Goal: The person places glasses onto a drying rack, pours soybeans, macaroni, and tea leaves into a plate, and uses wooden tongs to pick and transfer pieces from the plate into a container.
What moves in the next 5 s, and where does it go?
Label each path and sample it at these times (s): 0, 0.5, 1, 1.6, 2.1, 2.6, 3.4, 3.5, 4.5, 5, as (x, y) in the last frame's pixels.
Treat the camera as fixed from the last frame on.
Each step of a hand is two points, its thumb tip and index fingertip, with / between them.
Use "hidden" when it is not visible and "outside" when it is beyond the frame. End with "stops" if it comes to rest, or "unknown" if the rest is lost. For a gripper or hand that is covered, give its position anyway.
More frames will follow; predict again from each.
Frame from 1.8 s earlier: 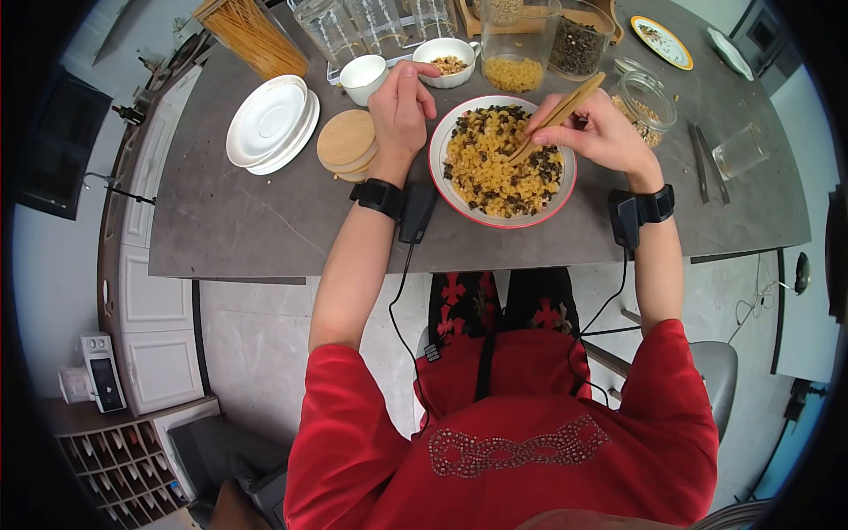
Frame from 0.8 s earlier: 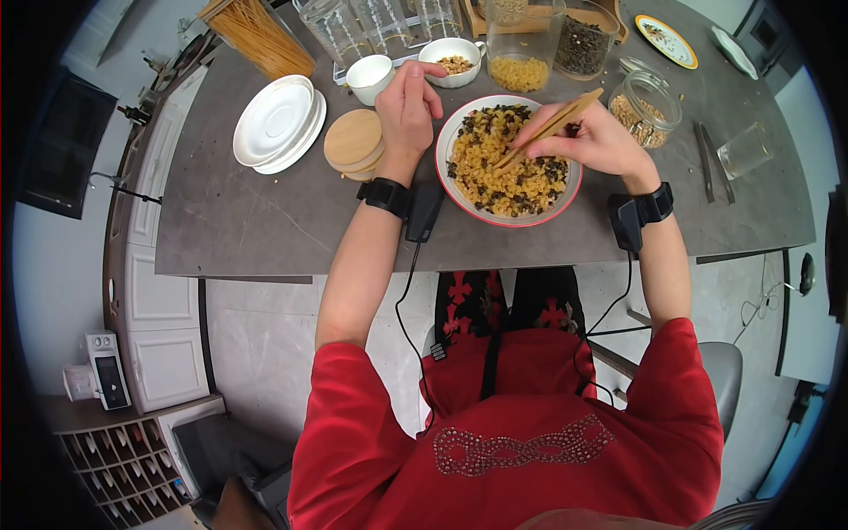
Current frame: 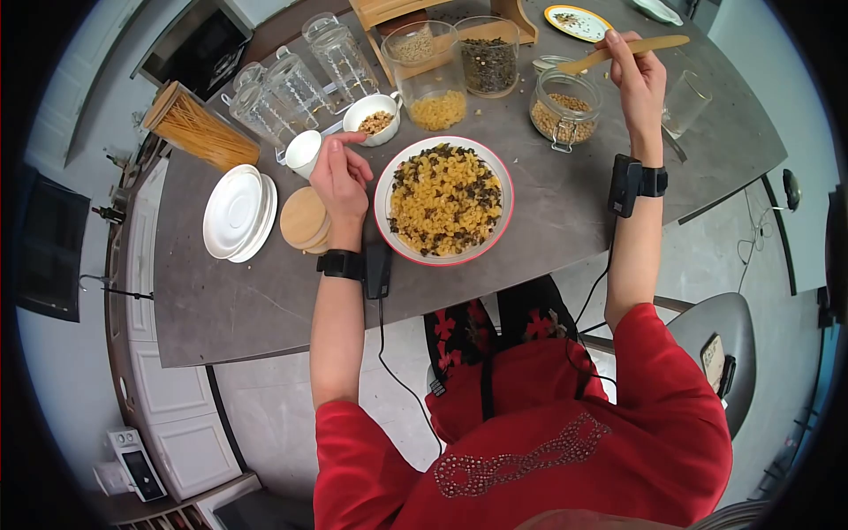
wooden tongs: (620, 50) (506, 91) (463, 149) (486, 102) (463, 73) (442, 136) (441, 142) (441, 137) (451, 113) (443, 134)
right hand: (607, 35)/(598, 44) (484, 97)/(485, 91) (443, 173)/(436, 161) (454, 113)/(451, 110) (440, 80)/(429, 76) (424, 163)/(421, 152) (427, 171)/(423, 158) (427, 170)/(424, 158) (429, 130)/(428, 130) (425, 164)/(418, 155)

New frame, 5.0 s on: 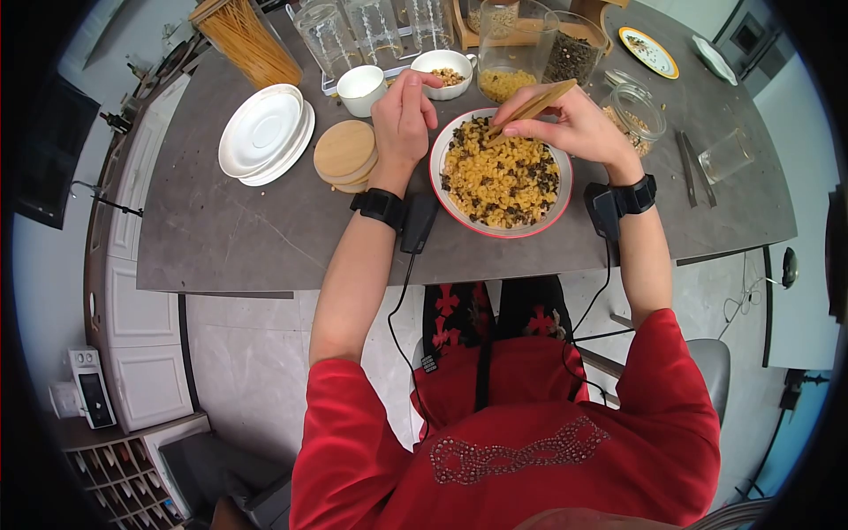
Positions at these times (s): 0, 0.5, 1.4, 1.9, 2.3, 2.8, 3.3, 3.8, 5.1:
wooden tongs: (533, 106) (566, 71) (526, 103) (538, 94) (545, 89) (527, 102) (527, 97) (516, 107) (512, 108)
right hand: (507, 128)/(499, 118) (542, 79)/(532, 72) (507, 115)/(498, 111) (512, 101)/(507, 98) (517, 94)/(516, 99) (503, 111)/(502, 107) (500, 107)/(502, 105) (492, 118)/(494, 113) (494, 122)/(492, 115)

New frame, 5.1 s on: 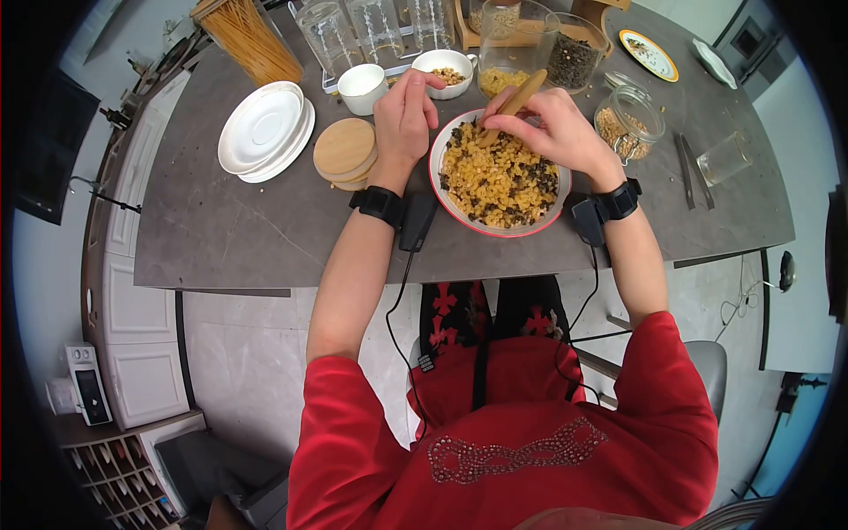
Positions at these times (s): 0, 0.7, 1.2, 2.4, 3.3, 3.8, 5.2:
wooden tongs: (513, 107) (589, 43) (536, 90) (553, 61) (587, 10) (549, 69) (532, 72)
left hand: (416, 73)/(440, 86) (415, 74)/(440, 90) (414, 74)/(441, 87) (451, 132)/(460, 128) (441, 101)/(453, 110) stops
right hand: (494, 121)/(492, 115) (582, 39)/(568, 22) (516, 90)/(513, 90) (539, 63)/(559, 73) (572, 6)/outside (534, 74)/(535, 79) (518, 72)/(514, 81)

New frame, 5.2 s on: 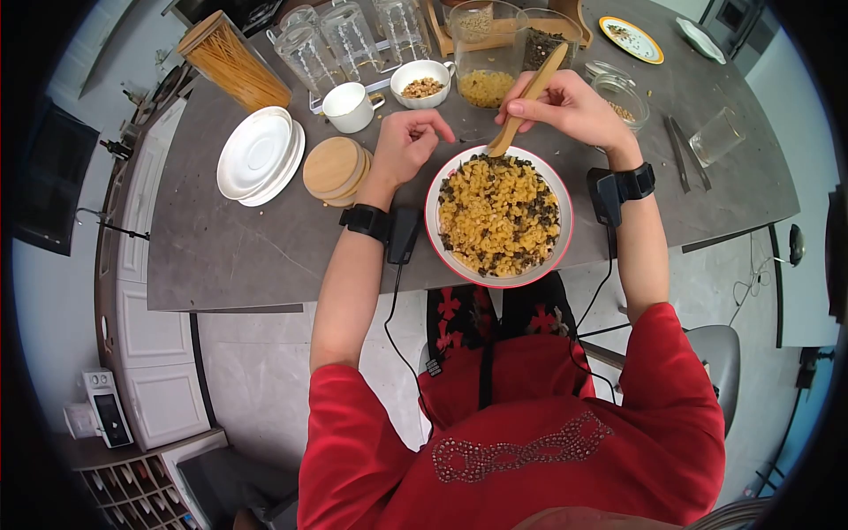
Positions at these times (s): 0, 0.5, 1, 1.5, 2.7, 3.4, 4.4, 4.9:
wooden tongs: (527, 99) (513, 127) (528, 96) (556, 55) (568, 38) (504, 124) (565, 35) (509, 121)
right hand: (512, 102)/(509, 110) (497, 148)/(487, 145) (511, 102)/(503, 102) (547, 45)/(530, 43) (547, 38)/(536, 28) (487, 138)/(478, 134) (564, 28)/(550, 17) (496, 137)/(484, 131)

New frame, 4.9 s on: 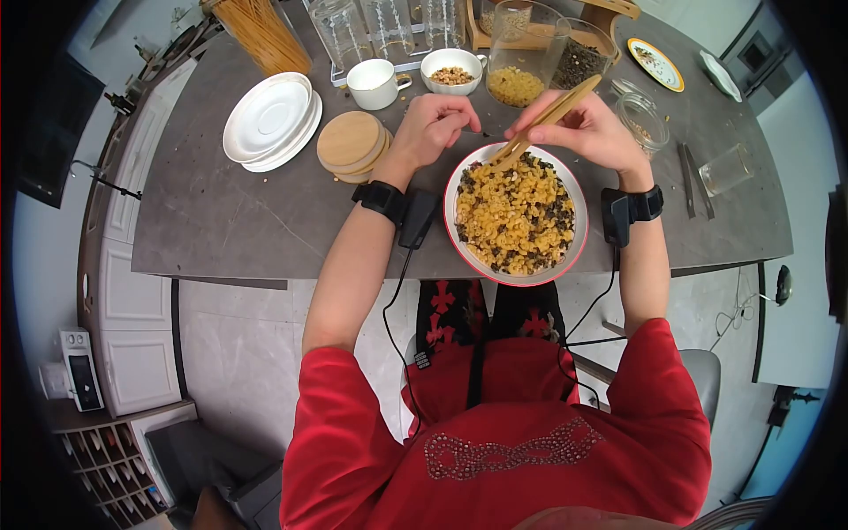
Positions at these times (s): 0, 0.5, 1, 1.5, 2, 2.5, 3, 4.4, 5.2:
wooden tongs: (545, 121) (527, 132) (607, 45) (555, 110) (523, 134) (595, 56) (568, 98) (586, 66) (532, 132)
right hand: (530, 135)/(518, 127) (513, 155)/(505, 148) (601, 42)/(593, 25) (546, 105)/(532, 98) (508, 158)/(499, 152) (578, 60)/(566, 50) (561, 88)/(548, 88) (591, 53)/(576, 41) (517, 152)/(509, 147)

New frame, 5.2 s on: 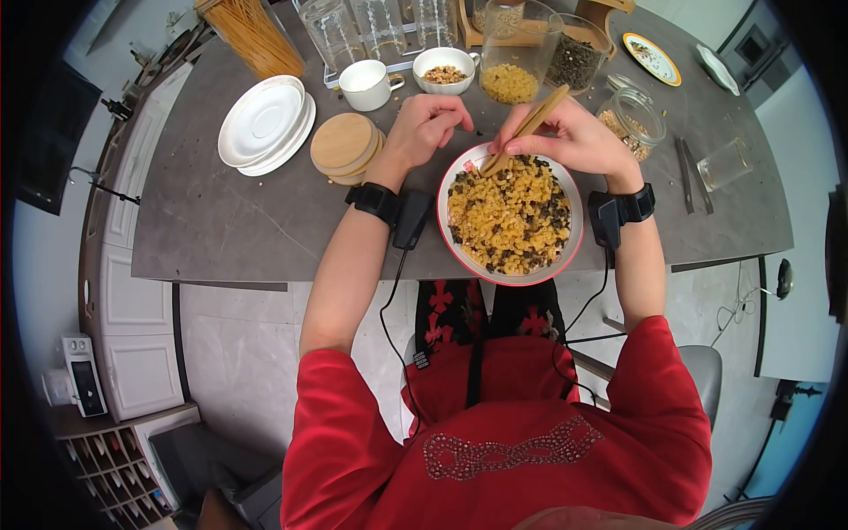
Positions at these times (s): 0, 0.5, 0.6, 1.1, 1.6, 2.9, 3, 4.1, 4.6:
wooden tongs: (525, 130) (602, 51) (598, 45) (539, 112) (530, 129) (611, 49) (607, 44) (533, 134) (556, 102)
right hand: (510, 150)/(502, 145) (580, 49)/(569, 36) (593, 39)/(582, 20) (521, 111)/(511, 114) (509, 144)/(506, 144) (596, 43)/(584, 33) (600, 37)/(591, 22) (519, 156)/(507, 154) (544, 107)/(534, 104)

